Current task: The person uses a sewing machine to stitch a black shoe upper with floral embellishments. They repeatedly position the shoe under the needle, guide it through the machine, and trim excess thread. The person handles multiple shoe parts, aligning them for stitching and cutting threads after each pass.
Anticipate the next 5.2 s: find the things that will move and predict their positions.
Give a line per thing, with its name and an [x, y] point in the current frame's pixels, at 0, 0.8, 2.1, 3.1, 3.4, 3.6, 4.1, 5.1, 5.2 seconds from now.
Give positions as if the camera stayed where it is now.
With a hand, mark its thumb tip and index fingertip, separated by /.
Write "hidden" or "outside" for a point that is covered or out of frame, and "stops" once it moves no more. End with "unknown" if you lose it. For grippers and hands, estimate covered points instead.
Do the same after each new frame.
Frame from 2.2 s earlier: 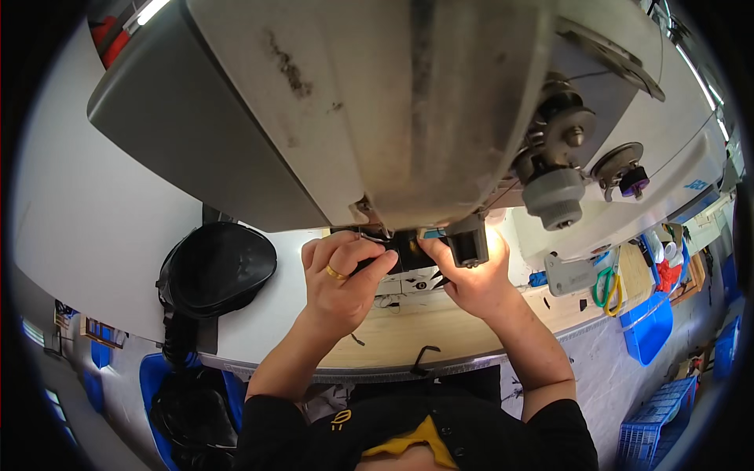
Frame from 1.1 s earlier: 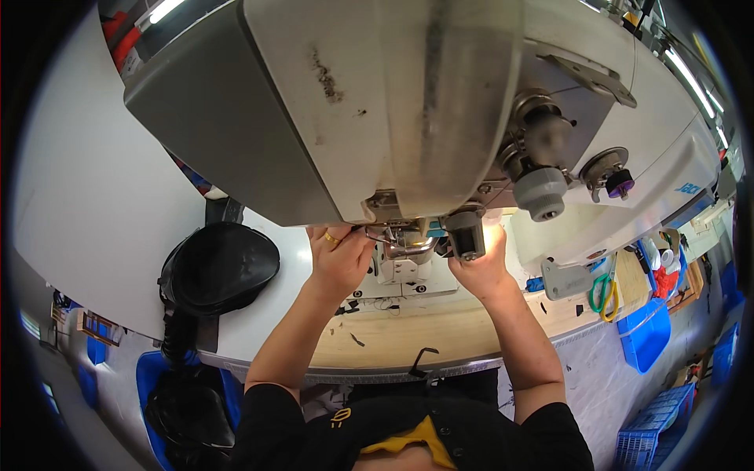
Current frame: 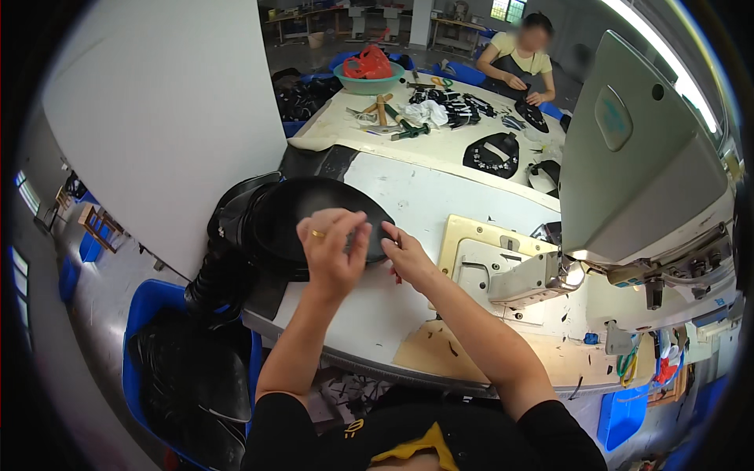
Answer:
black shoe upper with silver flowers: [491, 155] [491, 159] [499, 139] [424, 208] stops
black shoe upper with silver flowers: [544, 177] [544, 177] [544, 177] [483, 85] [418, 164] [468, 333] [524, 333] [551, 309] [551, 308]
left hand: [365, 227]/[362, 217] [428, 328]/[437, 316] [424, 319]/[429, 312] [425, 297]/[433, 286] [395, 271]/[357, 237] [433, 298]/[392, 216] [521, 316]/[519, 302] [526, 297]/[554, 299] [527, 298]/[554, 298]
right hand: [381, 244]/[379, 230] [504, 163]/[505, 153] [524, 122]/[518, 125] [511, 88]/[516, 79] [478, 181]/[474, 149] [524, 289]/[514, 276] [539, 334]/[577, 308] [574, 311]/[575, 284] [573, 310]/[574, 282]

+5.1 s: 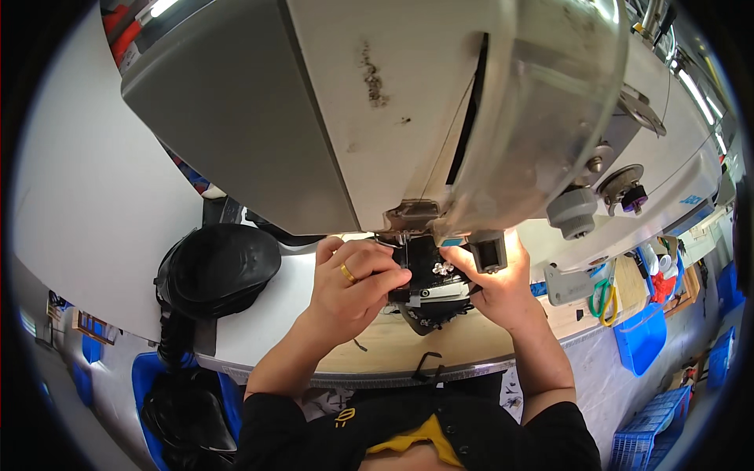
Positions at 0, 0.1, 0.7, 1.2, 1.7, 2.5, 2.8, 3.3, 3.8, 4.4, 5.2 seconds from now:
black shoe upper with silver flowers: [431, 283] [431, 282] [432, 281] [432, 280] [432, 283] [426, 288] [426, 288] [419, 287] [418, 286] [393, 270] [413, 273]
black thread snips: hidden hidden hidden hidden hidden hidden hidden hidden hidden [442, 292] [434, 309]
left hand: [385, 281]/[406, 277] [385, 281]/[405, 275] [387, 284]/[405, 278] [391, 279]/[409, 270] [386, 278]/[400, 271] [405, 266]/[402, 254] [404, 259]/[401, 252] [383, 247]/[374, 228] [382, 189]/[388, 171] [366, 235]/[365, 223] [377, 290]/[388, 286]
right hand: [469, 275]/[444, 249] [468, 275]/[442, 247] [467, 273]/[438, 247] [470, 269]/[449, 240] [466, 251]/[458, 240] [462, 232]/[454, 221] [462, 229]/[452, 219] [459, 229]/[450, 216] [464, 234]/[459, 226] [428, 268]/[420, 250] [436, 286]/[421, 260]

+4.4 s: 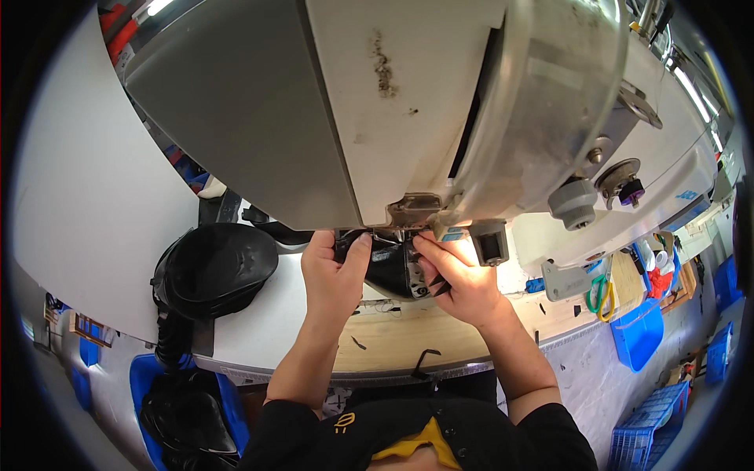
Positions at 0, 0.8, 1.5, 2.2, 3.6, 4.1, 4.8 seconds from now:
black shoe upper with silver flowers: [280, 232] [280, 232] [280, 232] [280, 232] [280, 232] [280, 232] [249, 181]
black shoe upper with silver flowers: [392, 266] [410, 269] [418, 259] [417, 251] [219, 259] [232, 256] [224, 263]
black thread snips: [441, 288] [433, 305] [461, 280] [461, 274] [476, 256] [449, 294] [453, 296]
left hand: [364, 232]/[363, 220] [376, 287]/[387, 282] [388, 281]/[400, 271] [381, 265]/[397, 257] [178, 288]/[171, 282] [218, 223]/[202, 204] [244, 178]/[226, 167]
right hand: [426, 265]/[418, 247] [434, 282]/[420, 257] [464, 267]/[442, 237] [463, 260]/[447, 234] [463, 245]/[461, 231] [445, 286]/[437, 275] [445, 287]/[439, 277]

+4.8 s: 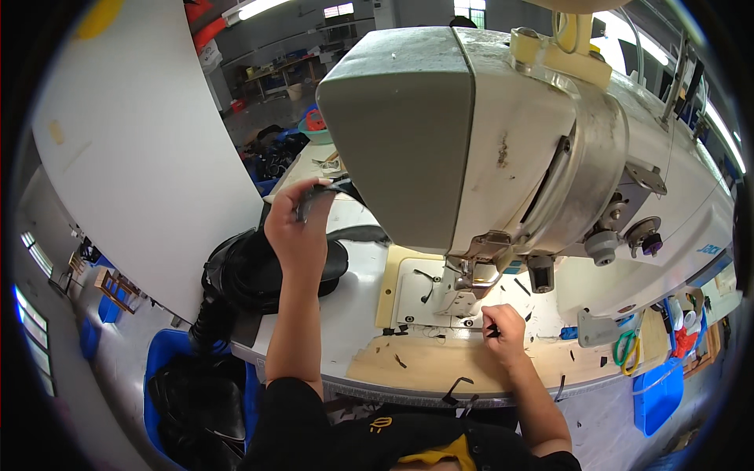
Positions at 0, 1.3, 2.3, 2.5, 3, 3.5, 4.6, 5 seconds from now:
black shoe upper with silver flowers: [333, 198] [462, 325] [462, 319] stops
black thread snips: [492, 332] [495, 347] hidden hidden hidden hidden [498, 298] [498, 291]
left hand: [329, 194]/[315, 181] [436, 330]/[453, 326] [440, 306]/[457, 303] [437, 302]/[456, 302] [437, 303]/[454, 304] [444, 308]/[456, 305] [448, 295]/[456, 285] [455, 290]/[457, 281]
right hand: [487, 323]/[483, 313] [493, 326]/[481, 307] [494, 311]/[482, 290] [492, 314]/[481, 289] [494, 315]/[482, 293] [494, 313]/[485, 295] [504, 290]/[489, 277] [502, 287]/[491, 275]

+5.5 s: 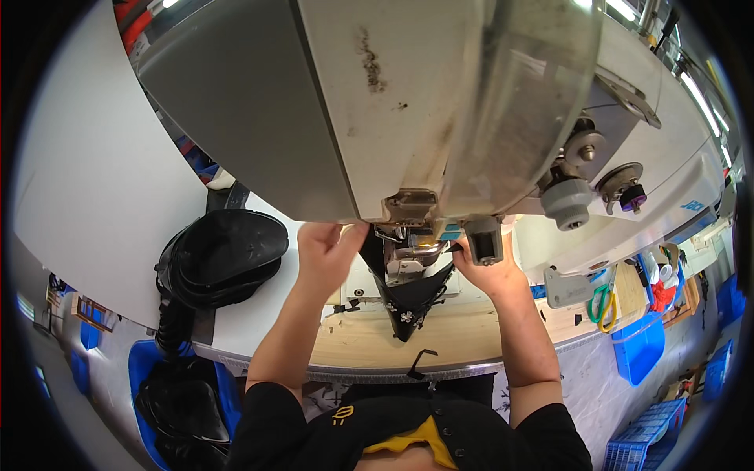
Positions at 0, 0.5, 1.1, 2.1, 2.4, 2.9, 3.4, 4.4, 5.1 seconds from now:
black shoe upper with silver flowers: [409, 288] [408, 287] [408, 266] [405, 264] [407, 263] [401, 261] [407, 269] [409, 260] [409, 258]
black thread snips: [455, 248] [457, 249] hidden hidden hidden hidden hidden [447, 297] [448, 293]
left hand: [369, 226]/[371, 213] [386, 189]/[390, 182] [375, 238]/[380, 228] [377, 234]/[377, 219] [380, 234]/[380, 219] [350, 214]/[354, 211] [358, 259]/[367, 256] [384, 278]/[398, 268] [383, 275]/[398, 264]
right hand: [459, 245]/[456, 240] [456, 239]/[448, 235] [681, 257]/[682, 242] [728, 176]/[717, 180] [708, 213]/[709, 207] [726, 233]/[721, 227] [717, 234]/[713, 227] [449, 275]/[430, 259] [449, 267]/[431, 253]

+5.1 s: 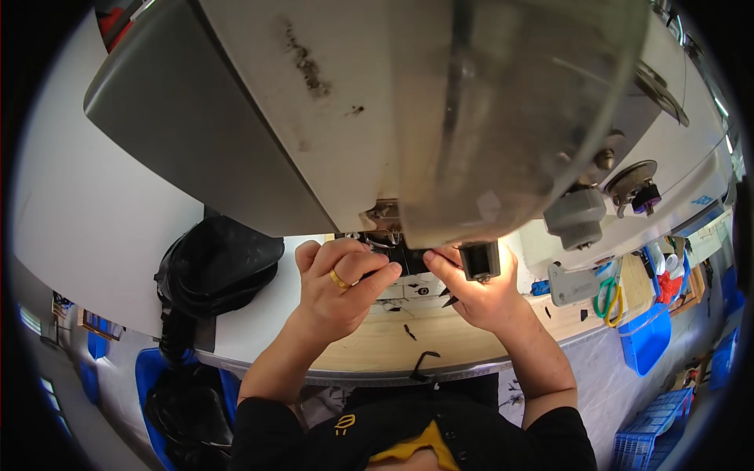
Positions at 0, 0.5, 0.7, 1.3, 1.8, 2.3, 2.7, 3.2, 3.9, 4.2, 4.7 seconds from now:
black shoe upper with silver flowers: [408, 259] [407, 248] [408, 245] [371, 246] [235, 256] [230, 257] [221, 263] stops
black shoe upper with silver flowers: hidden hidden hidden hidden [347, 159] [347, 159] [367, 150] [388, 128] [451, 243] [466, 248] [444, 465]
black thread snips: [449, 297] [445, 287] [446, 281] [461, 259] [499, 274] hidden hidden hidden hidden hidden [589, 320]
left hand: [380, 279]/[395, 268] [379, 259]/[389, 252] [379, 255]/[385, 254] [363, 222]/[367, 216] [189, 273]/[185, 275] [194, 246]/[179, 241] [358, 271]/[355, 257] [353, 265]/[350, 256] unknown
right hand: [449, 269]/[429, 255] [450, 261]/[426, 246] [457, 258]/[427, 240] [457, 256]/[448, 239] [484, 255]/[470, 246] [474, 229]/[468, 224] [413, 159]/[420, 138] [469, 144]/[467, 134] [445, 167]/[449, 165] [498, 166]/[500, 165] [560, 321]/[557, 304]

